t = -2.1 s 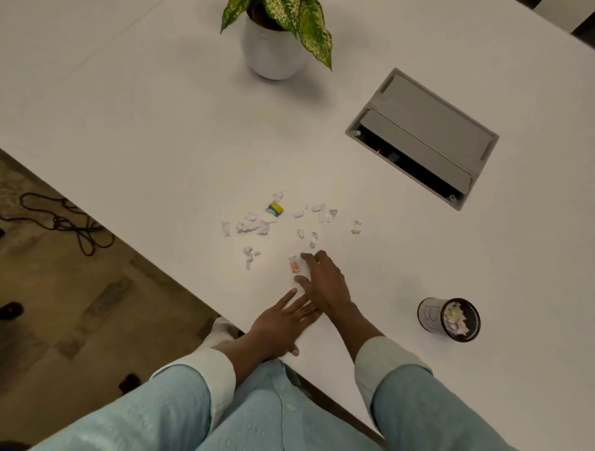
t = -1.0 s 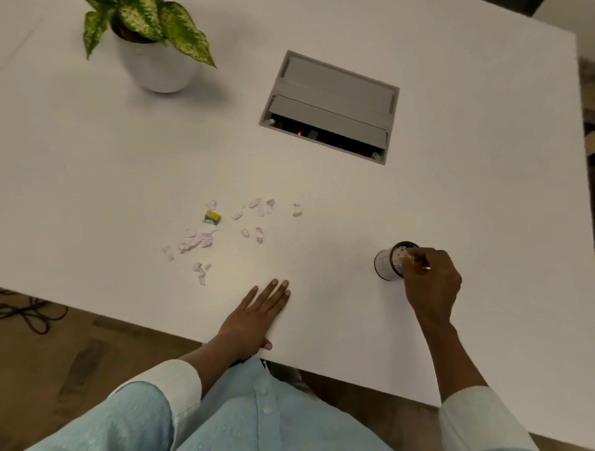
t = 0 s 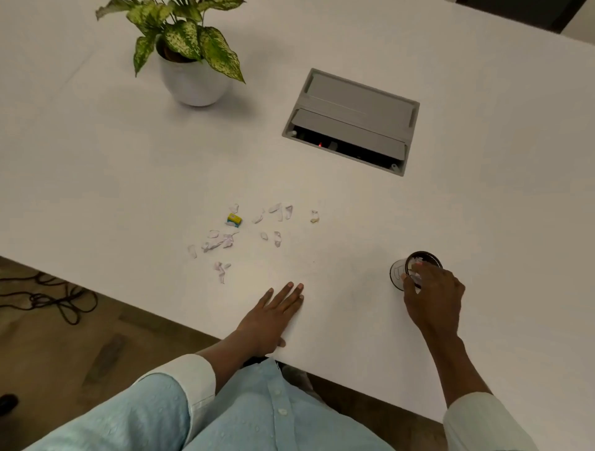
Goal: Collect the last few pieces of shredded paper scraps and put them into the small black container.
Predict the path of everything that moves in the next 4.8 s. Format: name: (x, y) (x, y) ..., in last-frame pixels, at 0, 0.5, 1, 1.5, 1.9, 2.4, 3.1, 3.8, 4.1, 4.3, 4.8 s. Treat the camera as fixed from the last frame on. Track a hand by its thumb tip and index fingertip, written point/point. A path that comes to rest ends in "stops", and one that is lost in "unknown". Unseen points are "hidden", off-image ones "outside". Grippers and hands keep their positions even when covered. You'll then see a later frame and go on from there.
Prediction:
yellow and blue wrapper: (233, 220) (233, 220) (233, 220) (234, 221) (262, 228) (338, 245) (441, 270) (424, 263) stops
bunch of white paper scraps: (218, 242) (218, 242) (218, 242) (234, 237) (242, 240) (298, 233) (425, 268) hidden hidden hidden hidden
left hand: (283, 339)/(301, 293) (254, 293)/(252, 269) (231, 270)/(206, 237) (232, 241)/(232, 232) (234, 244)/(234, 246) (299, 231)/(297, 233) (424, 269)/(421, 264) (324, 297)/(329, 257) (316, 302)/(324, 257) (320, 291)/(321, 258) (265, 258)/(258, 247)
right hand: (411, 281)/(416, 271) (313, 260)/(315, 252) (266, 248)/(282, 221) (242, 232)/(230, 210) (261, 226)/(260, 224) (328, 247)/(332, 236) (441, 274)/(446, 267) (409, 288)/(418, 270) (409, 280)/(414, 269) (417, 280)/(418, 275) (332, 246)/(338, 229)

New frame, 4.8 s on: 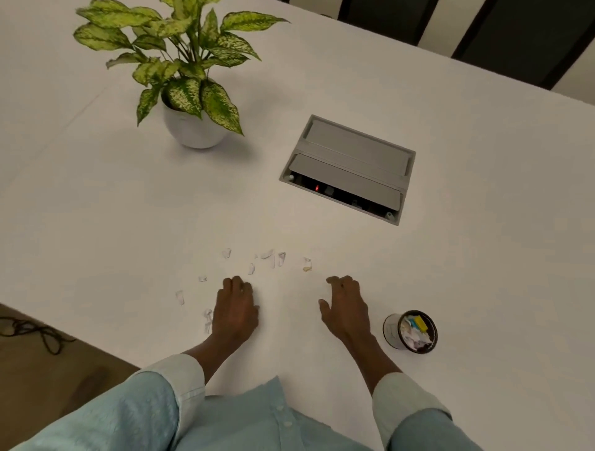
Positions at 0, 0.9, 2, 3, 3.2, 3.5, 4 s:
bunch of white paper scraps: (274, 258) (275, 269) (425, 337) hidden hidden hidden hidden
left hand: (254, 309)/(247, 297) (250, 282)/(255, 282) (400, 321)/(402, 319) (287, 352)/(291, 309) (285, 358)/(289, 307) (281, 353)/(289, 307) (269, 353)/(284, 306)
right hand: (322, 301)/(329, 282) (279, 262)/(278, 259) (424, 338)/(430, 336) (392, 339)/(409, 322) (395, 334)/(409, 323) (383, 319)/(382, 312) (302, 273)/(299, 258)

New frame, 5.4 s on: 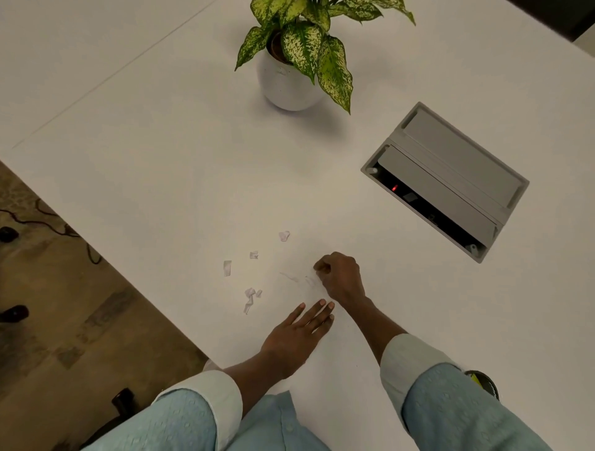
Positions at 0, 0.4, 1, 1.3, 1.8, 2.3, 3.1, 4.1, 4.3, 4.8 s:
yellowish paper scrap: (317, 269) (301, 287) (272, 318) hidden hidden hidden hidden hidden hidden hidden
small white paper scrap: (311, 281) (308, 280) (269, 318) (253, 325) (236, 325) (236, 327) (232, 324) hidden hidden hidden
thin white paper strip: (290, 277) (290, 277) (290, 277) (290, 277) (282, 288) (284, 289) (237, 317) hidden hidden hidden
twisted white paper scraps: (251, 298) (251, 298) (251, 298) (251, 298) (251, 298) (251, 298) (251, 298) (220, 311) (231, 311) (276, 310)
left hand: (307, 348)/(330, 311) (306, 350)/(328, 313) (262, 302)/(276, 310) (250, 306)/(263, 318) (235, 302)/(248, 316) (239, 299)/(251, 313) (231, 297)/(244, 316) (216, 295)/(225, 311) (227, 296)/(239, 313) (273, 296)/(286, 314)
right hand: (322, 270)/(318, 268) (314, 278)/(309, 278) (274, 319)/(272, 316) (295, 291)/(291, 284) (292, 294)/(289, 292) (290, 300)/(294, 285) (244, 320)/(233, 315) (253, 309)/(248, 305) (248, 309)/(245, 305) (304, 320)/(297, 317)

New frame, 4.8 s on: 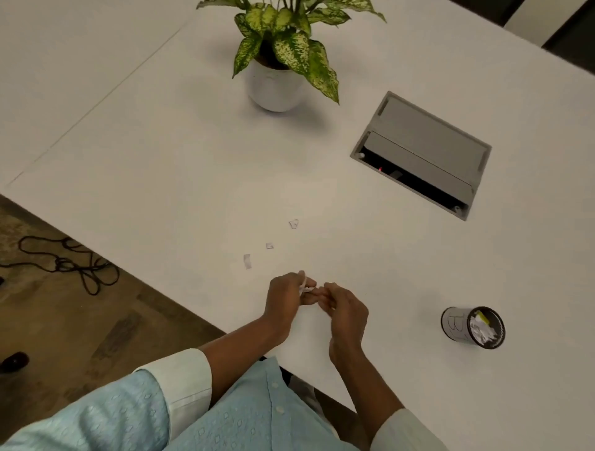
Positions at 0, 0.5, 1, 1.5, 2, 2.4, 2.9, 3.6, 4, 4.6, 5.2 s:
twisted white paper scraps: (304, 286) (395, 312) (492, 340) (491, 329) hidden hidden hidden hidden hidden hidden hidden
oblong white paper scrap: (247, 261) (247, 261) (247, 261) (247, 261) (247, 261) (247, 261) (251, 267) (257, 274) (314, 289) (460, 325) (489, 326)
rounded white paper scrap: (294, 224) (294, 224) (294, 224) (294, 224) (294, 224) (294, 224) (294, 224) (288, 258) (356, 297) (475, 341) (495, 336)
tiny white paper scrap: (270, 245) (270, 245) (270, 245) (270, 245) (270, 245) (270, 245) (270, 245) (287, 257) (357, 296) (480, 342) (502, 338)
left hand: (302, 273)/(316, 286) (398, 315)/(410, 302) (350, 337)/(342, 292) (329, 341)/(324, 290) (325, 322)/(322, 290) (270, 285)/(254, 271) (252, 265)/(248, 256) (253, 280)/(255, 277) (305, 289)/(312, 290) (463, 325)/(465, 324) (484, 319)/(496, 323)
right hand: (333, 289)/(325, 287) (387, 299)/(377, 287) (513, 331)/(489, 315) (528, 327)/(511, 313) (445, 290)/(442, 285) (346, 259)/(347, 253) (281, 248)/(295, 216) (296, 253)/(288, 254) (362, 301)/(355, 295) (478, 346)/(483, 340) (518, 350)/(521, 336)

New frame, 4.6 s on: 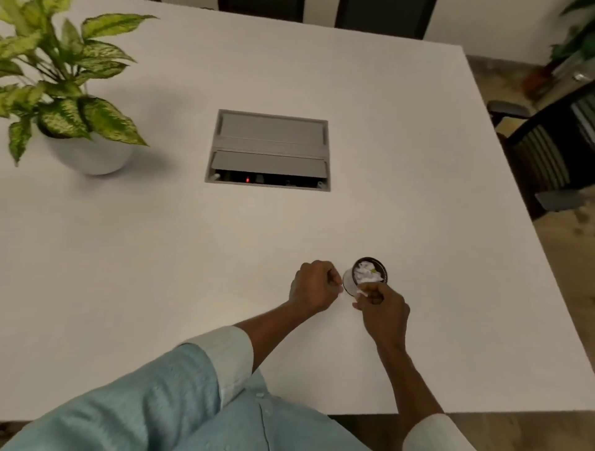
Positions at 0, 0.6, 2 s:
oblong white paper scrap: (340, 286) (367, 273) hidden
rounded white paper scrap: (363, 292) (379, 278) hidden
tiny white paper scrap: (363, 292) (381, 278) hidden
left hand: (338, 286)/(338, 285) (356, 271)/(367, 269) (293, 346)/(300, 290)
right hand: (360, 297)/(359, 290) (392, 282)/(389, 270) (357, 302)/(367, 283)

